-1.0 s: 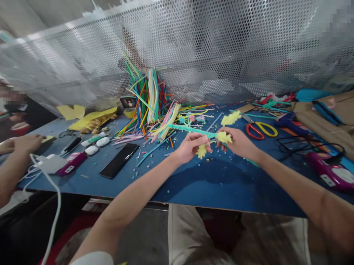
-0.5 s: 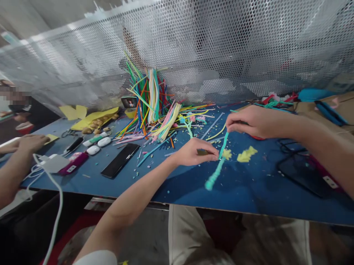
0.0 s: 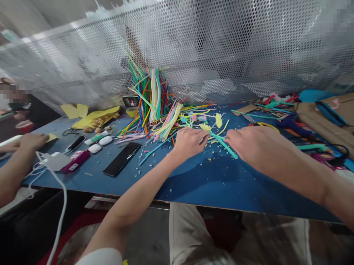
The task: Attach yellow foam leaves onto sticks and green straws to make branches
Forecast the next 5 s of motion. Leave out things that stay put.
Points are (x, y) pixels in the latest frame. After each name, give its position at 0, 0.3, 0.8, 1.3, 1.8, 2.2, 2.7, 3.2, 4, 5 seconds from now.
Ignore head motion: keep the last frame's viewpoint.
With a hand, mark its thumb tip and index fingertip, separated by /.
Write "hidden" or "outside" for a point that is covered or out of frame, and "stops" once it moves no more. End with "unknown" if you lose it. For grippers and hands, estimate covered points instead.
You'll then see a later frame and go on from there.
green branch with yellow foam leaves: (214, 135) (212, 130) (204, 124) (217, 142) (219, 151) (213, 136) (210, 126) (212, 135) (212, 129) (212, 132)
left hand: (207, 137)/(209, 136) (206, 132)/(206, 132) (203, 125)/(202, 129) (215, 146)/(212, 151) (215, 154)/(217, 156) (206, 137)/(207, 139) (206, 129)/(206, 133) (211, 139)/(209, 146) (209, 132)/(207, 133) (210, 132)/(209, 136)
right hand: (240, 144)/(236, 147) (239, 155)/(229, 157) (228, 135)/(225, 136) (222, 141)/(223, 145) (233, 135)/(233, 137) (234, 151)/(233, 155) (228, 162)/(216, 158) (230, 142)/(229, 143) (220, 139)/(220, 143) (221, 141)/(218, 139)

